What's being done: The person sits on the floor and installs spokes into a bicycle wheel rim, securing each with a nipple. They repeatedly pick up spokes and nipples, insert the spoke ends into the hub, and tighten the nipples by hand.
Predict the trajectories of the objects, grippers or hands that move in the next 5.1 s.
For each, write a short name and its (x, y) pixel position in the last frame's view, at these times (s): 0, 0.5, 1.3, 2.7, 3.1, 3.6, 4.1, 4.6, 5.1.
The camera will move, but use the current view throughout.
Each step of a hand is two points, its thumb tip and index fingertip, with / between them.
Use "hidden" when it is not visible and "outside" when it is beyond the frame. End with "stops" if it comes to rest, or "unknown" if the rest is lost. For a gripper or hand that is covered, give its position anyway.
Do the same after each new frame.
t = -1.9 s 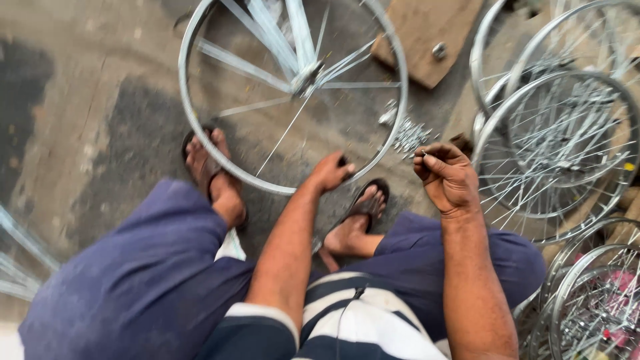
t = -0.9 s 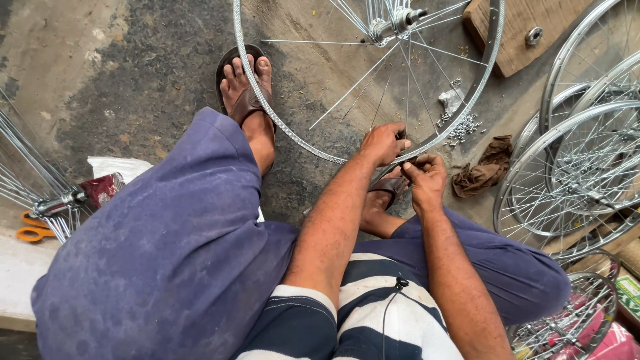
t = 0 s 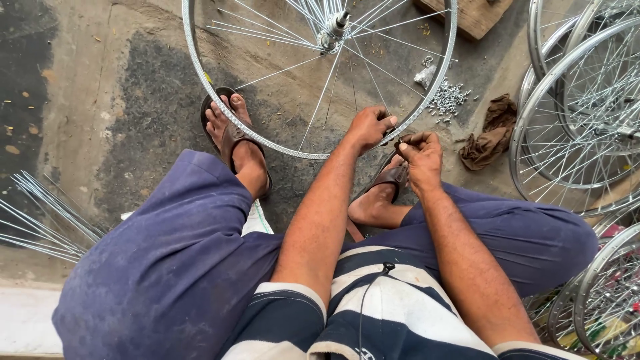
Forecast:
partly laced silver bicycle wheel: (328, 36) (329, 35) (330, 34) (327, 35) (323, 31) (320, 22) (316, 22) stops
left hand: (396, 119)/(389, 124) (399, 118)/(390, 125) (398, 119)/(390, 125) (395, 118)/(387, 126) (392, 115)/(389, 118) (345, 76)/(302, 73) (351, 59)/(334, 22) (340, 46)/(320, 9) (355, 98)/(346, 94)
right hand: (403, 145)/(415, 138) (408, 139)/(414, 135) (410, 137)/(409, 133) (406, 136)/(406, 132) (409, 129)/(402, 130) (381, 120)/(388, 120) (373, 126)/(387, 123) (374, 122)/(386, 120) (384, 116)/(398, 102)

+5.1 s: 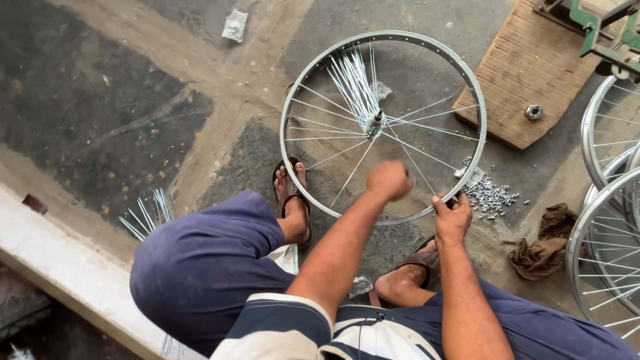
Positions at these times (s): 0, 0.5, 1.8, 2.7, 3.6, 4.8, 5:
left hand: (405, 179)/(399, 176) (352, 113)/(359, 113) (401, 206)/(399, 209) (405, 201)/(400, 204) (404, 201)/(400, 204) (431, 196)/(427, 198) (432, 196)/(427, 198)
right hand: (434, 198)/(451, 188) (435, 197)/(455, 188) (472, 183)/(479, 182) (469, 173)/(473, 171) (484, 167)/(488, 169) (440, 224)/(441, 218) (439, 218)/(451, 213)

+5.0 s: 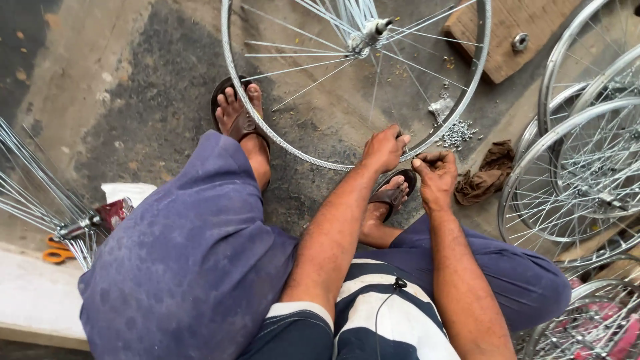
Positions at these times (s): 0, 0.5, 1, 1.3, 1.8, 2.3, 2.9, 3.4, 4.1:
partly laced silver bicycle wheel: (362, 40) (363, 44) (367, 42) (358, 43) (356, 46) (354, 45) (383, 34) (370, 47) (376, 48)
left hand: (407, 137)/(398, 137) (413, 138)/(403, 142) (414, 138)/(404, 143) (413, 144)/(406, 142) (410, 145)/(397, 147) (403, 146)/(394, 150) (415, 141)/(412, 144) (412, 142)/(397, 148) (421, 148)/(403, 158)
right hand: (414, 162)/(428, 157) (414, 161)/(428, 156) (415, 159)/(430, 157) (415, 159)/(416, 152) (405, 160)/(410, 152) (431, 148)/(439, 143) (454, 152)/(446, 157) (454, 140)/(455, 138) (447, 108)/(441, 110)

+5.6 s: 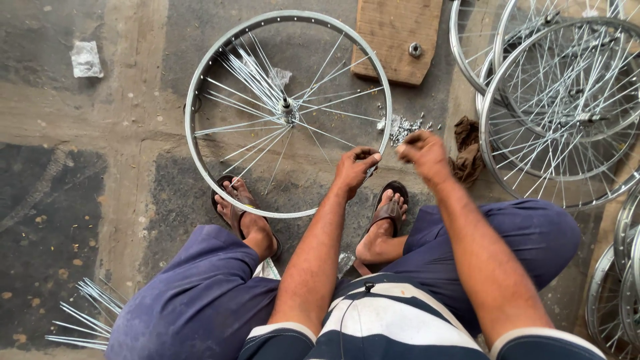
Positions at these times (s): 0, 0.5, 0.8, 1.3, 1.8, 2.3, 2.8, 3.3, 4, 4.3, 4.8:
partly laced silver bicycle wheel: (288, 113) (295, 100) (292, 92) (295, 94) (291, 103) (284, 104) (280, 98) (282, 96) (285, 95) (281, 98) (280, 99)
left hand: (378, 154)/(376, 150) (382, 143)/(382, 144) (381, 139)/(384, 137) (380, 136)/(382, 135) (343, 135)/(316, 129) (360, 162)/(353, 159) (356, 143)/(352, 147) (357, 140)/(352, 147) (362, 138)/(362, 145) (362, 134)/(361, 142) (366, 139)/(362, 142)
right hand: (399, 146)/(403, 141) (386, 147)/(386, 143) (388, 144)/(389, 139) (394, 141)/(394, 137) (391, 145)/(382, 138) (391, 130)/(394, 126) (378, 161)/(380, 154) (369, 158)/(380, 148) (373, 155)/(374, 147) (373, 152)/(375, 145) (376, 150)/(377, 145)

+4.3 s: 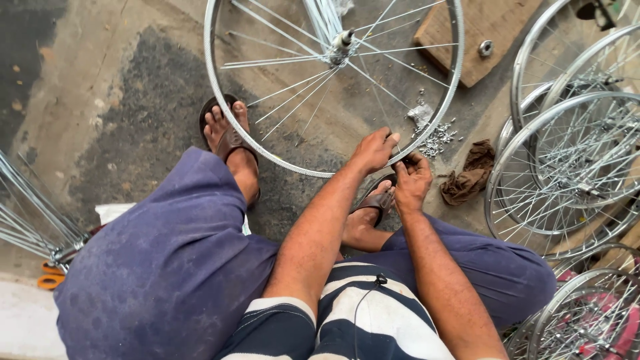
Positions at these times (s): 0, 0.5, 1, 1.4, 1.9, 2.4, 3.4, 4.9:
partly laced silver bicycle wheel: (338, 50) (339, 51) (339, 54) (339, 56) (338, 56) (339, 51) (331, 48) (318, 39)
left hand: (397, 136)/(389, 141) (401, 143)/(391, 143) (396, 125)/(386, 130) (395, 124)/(386, 132) (396, 124)/(386, 131) (393, 124)/(381, 135) (323, 109)/(310, 105) (336, 69)/(323, 40)
right hand: (399, 159)/(405, 153) (403, 158)/(405, 154) (412, 154)/(398, 160) (411, 152)/(397, 161) (409, 155)/(399, 162) (406, 153)/(395, 163) (375, 143)/(380, 136) (369, 135)/(373, 130)

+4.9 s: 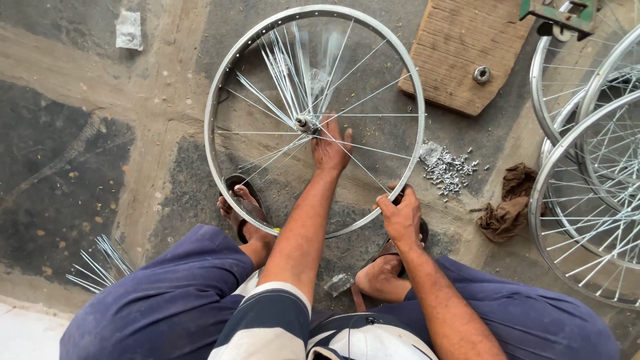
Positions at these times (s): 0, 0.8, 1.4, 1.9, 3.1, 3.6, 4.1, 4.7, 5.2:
partly laced silver bicycle wheel: (311, 123) (319, 129) (316, 124) (317, 125) (308, 128) (317, 124) (315, 127) (312, 137) (309, 137)
left hand: (349, 131)/(330, 111) (294, 164)/(295, 161) (284, 127)/(293, 122) (260, 138)/(256, 149) (367, 204)/(362, 204) (379, 204)/(369, 205) (378, 206)/(369, 207) (373, 204)/(369, 204) (371, 206)/(370, 208)
right hand: (381, 195)/(389, 186) (397, 191)/(408, 177) (392, 190)/(404, 176) (392, 189)/(406, 174) (432, 155)/(438, 150) (432, 134)/(434, 134) (434, 132)/(432, 129) (420, 130)/(422, 133) (443, 170)/(445, 165)

